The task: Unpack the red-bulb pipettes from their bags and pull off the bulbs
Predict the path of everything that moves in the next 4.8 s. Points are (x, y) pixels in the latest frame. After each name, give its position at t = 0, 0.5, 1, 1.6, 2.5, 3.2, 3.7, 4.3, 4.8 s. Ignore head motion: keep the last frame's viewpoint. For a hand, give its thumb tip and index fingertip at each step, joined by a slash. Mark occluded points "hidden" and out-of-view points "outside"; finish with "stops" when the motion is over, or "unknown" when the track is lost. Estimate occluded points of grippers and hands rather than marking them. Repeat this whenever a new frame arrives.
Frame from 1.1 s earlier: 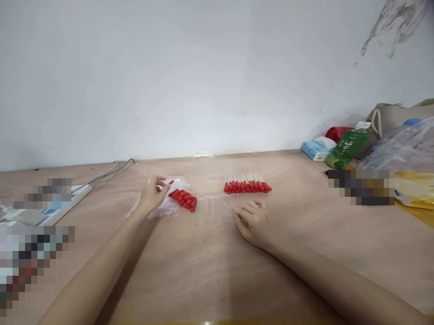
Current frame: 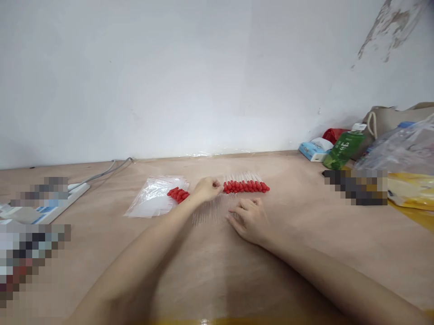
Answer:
red rubber bulb: hidden (226, 184) (212, 179) (217, 219) (218, 230) (170, 180) (166, 185) hidden hidden
clear glass pipette tube: hidden (227, 177) (222, 177) (235, 219) (235, 231) (225, 202) (206, 208) hidden hidden
red rubber bulb: hidden hidden (222, 186) (222, 186) (222, 186) (222, 186) (222, 186) (222, 186) (221, 198)
clear glass pipette tube: hidden hidden hidden (225, 177) (225, 177) (225, 177) (225, 177) (225, 177) (228, 191)
left hand: (223, 188)/(220, 190) (228, 192)/(226, 182) (213, 182)/(212, 177) (210, 224)/(216, 217) (216, 230)/(218, 234) (169, 181)/(167, 174) (171, 180)/(169, 182) (215, 185)/(213, 186) unknown
right hand: (229, 216)/(230, 214) (241, 213)/(239, 215) (242, 213)/(239, 213) (235, 219)/(230, 215) (237, 231)/(235, 231) (227, 205)/(222, 205) (205, 212)/(208, 213) (233, 214)/(235, 216) (249, 212)/(245, 214)

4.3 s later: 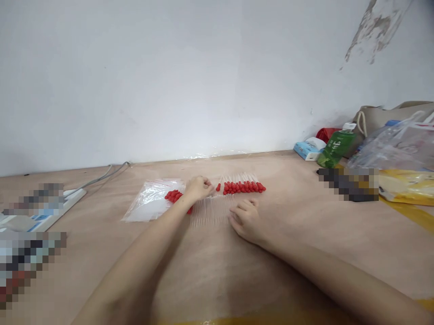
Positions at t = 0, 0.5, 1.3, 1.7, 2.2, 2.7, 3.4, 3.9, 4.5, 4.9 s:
red rubber bulb: (218, 188) (218, 199) (216, 226) (217, 232) (202, 212) (164, 194) (171, 193) hidden hidden hidden
clear glass pipette tube: (221, 179) (224, 192) (232, 226) (234, 232) (243, 210) (226, 201) (214, 212) hidden hidden hidden
red rubber bulb: hidden hidden hidden hidden hidden hidden hidden (224, 185) (212, 188) (214, 220)
clear glass pipette tube: hidden hidden hidden hidden hidden hidden hidden (226, 178) (223, 178) (231, 219)
right hand: (230, 215)/(232, 217) (245, 213)/(242, 215) (234, 225)/(231, 224) (234, 232)/(233, 232) (253, 214)/(244, 206) (226, 199)/(223, 200) (209, 217)/(215, 209) (235, 214)/(236, 217) (239, 209)/(236, 197) (233, 221)/(227, 216)

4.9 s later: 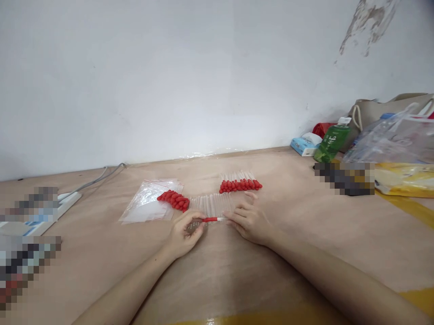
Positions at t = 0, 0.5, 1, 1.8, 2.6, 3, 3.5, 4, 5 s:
red rubber bulb: (210, 219) (210, 229) (192, 205) (152, 188) hidden hidden hidden hidden hidden
clear glass pipette tube: (227, 218) (227, 228) (232, 212) (216, 208) hidden hidden hidden hidden hidden
red rubber bulb: hidden hidden hidden hidden (222, 184) (213, 179) (215, 219) (215, 230) (156, 182)
clear glass pipette tube: hidden hidden hidden hidden (224, 177) (221, 171) (232, 222) (231, 231) (235, 199)
left hand: (202, 226)/(207, 219) (208, 229)/(211, 232) (185, 210)/(190, 202) (148, 188)/(153, 182) (227, 189)/(229, 183) (214, 182)/(216, 180) (208, 224)/(215, 219) (215, 231)/(216, 232) (157, 186)/(158, 181)
right hand: (229, 220)/(223, 216) (229, 229)/(228, 230) (240, 213)/(232, 209) (215, 206)/(218, 209) (238, 209)/(239, 215) (240, 207)/(240, 210) (231, 222)/(225, 217) (231, 231)/(227, 230) (238, 202)/(231, 197)

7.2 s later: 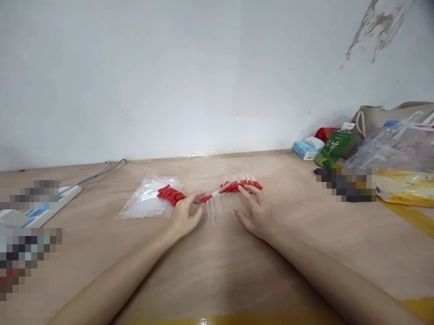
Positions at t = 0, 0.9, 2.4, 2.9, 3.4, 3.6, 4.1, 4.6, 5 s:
red rubber bulb: (206, 198) (198, 221) hidden hidden hidden hidden hidden hidden hidden
clear glass pipette tube: (220, 190) (238, 221) (231, 207) hidden hidden hidden hidden hidden hidden
red rubber bulb: hidden hidden (222, 188) (220, 187) (210, 191) (226, 214) (235, 214) (233, 225) (258, 193)
clear glass pipette tube: hidden hidden (223, 179) (222, 178) (215, 172) (229, 195) (221, 212) (217, 224) (196, 201)
left hand: (203, 204)/(206, 193) (201, 225)/(203, 224) (214, 189)/(211, 189) (221, 191)/(219, 185) (211, 196)/(207, 193) (223, 219)/(222, 218) (220, 220)/(224, 211) (217, 224)/(219, 225) (192, 211)/(199, 197)
right hand: (238, 209)/(238, 190) (241, 221)/(239, 223) (234, 201)/(230, 201) (227, 233)/(228, 197) (229, 208)/(230, 202) (227, 210)/(227, 212) (237, 215)/(234, 214) (235, 224)/(234, 225) (260, 196)/(256, 192)

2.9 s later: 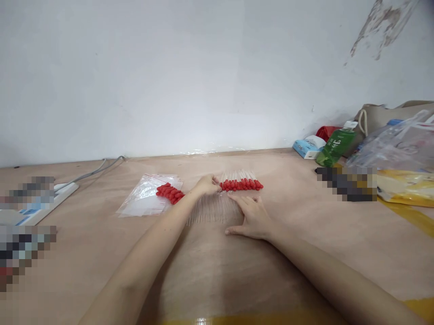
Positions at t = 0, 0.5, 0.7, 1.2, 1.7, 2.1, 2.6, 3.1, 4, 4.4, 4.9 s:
red rubber bulb: (220, 185) (210, 190) (227, 213) (235, 213) (233, 224) (259, 192) (253, 196) stops
clear glass pipette tube: (222, 176) (215, 170) (229, 193) (221, 211) (218, 223) (195, 200) (199, 208) hidden hidden hidden hidden
red rubber bulb: hidden hidden hidden hidden hidden hidden hidden hidden (247, 174) (232, 220) (230, 228)
clear glass pipette tube: hidden hidden hidden hidden hidden hidden hidden hidden (237, 172) (216, 219) (215, 228)
left hand: (220, 189)/(218, 183) (211, 194)/(207, 191) (223, 218)/(222, 216) (220, 219)/(225, 210) (217, 223)/(219, 224) (191, 210)/(199, 195) (199, 211)/(201, 207) (202, 219)/(202, 207) (196, 216)/(201, 205) (213, 222)/(220, 214) (215, 228)/(219, 227)
right hand: (227, 232)/(228, 196) (229, 206)/(230, 200) (227, 209)/(227, 211) (237, 214)/(234, 213) (236, 223)/(234, 224) (261, 195)/(257, 190) (255, 199)/(256, 201) (254, 195)/(254, 191) (250, 175)/(246, 175) (242, 227)/(236, 226) (233, 228)/(231, 228)

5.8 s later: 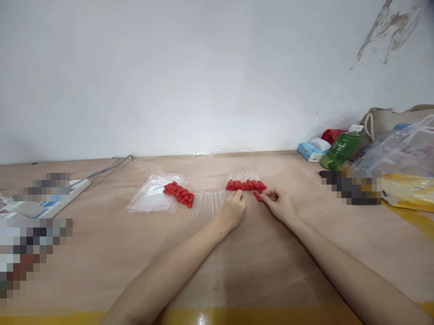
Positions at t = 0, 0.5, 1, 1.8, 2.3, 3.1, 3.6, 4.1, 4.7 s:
red rubber bulb: hidden hidden (261, 185) (238, 208) (232, 219) (265, 193) (263, 193) hidden hidden
clear glass pipette tube: hidden hidden (255, 177) (221, 203) (216, 218) (194, 200) (193, 206) hidden hidden
left hand: (242, 202)/(244, 204) (244, 216)/(240, 205) (209, 211)/(212, 209) (211, 210)/(214, 197) (216, 217)/(218, 216) (190, 202)/(197, 193) (201, 221)/(202, 198) (198, 221)/(196, 198) (199, 215)/(198, 199)
right hand: (261, 195)/(264, 196) (264, 193)/(264, 197) (256, 186)/(257, 185) (248, 210)/(240, 205) (233, 220)/(232, 219) (262, 195)/(261, 189) (259, 195)/(262, 196) (247, 189)/(248, 186) (236, 177)/(236, 182)

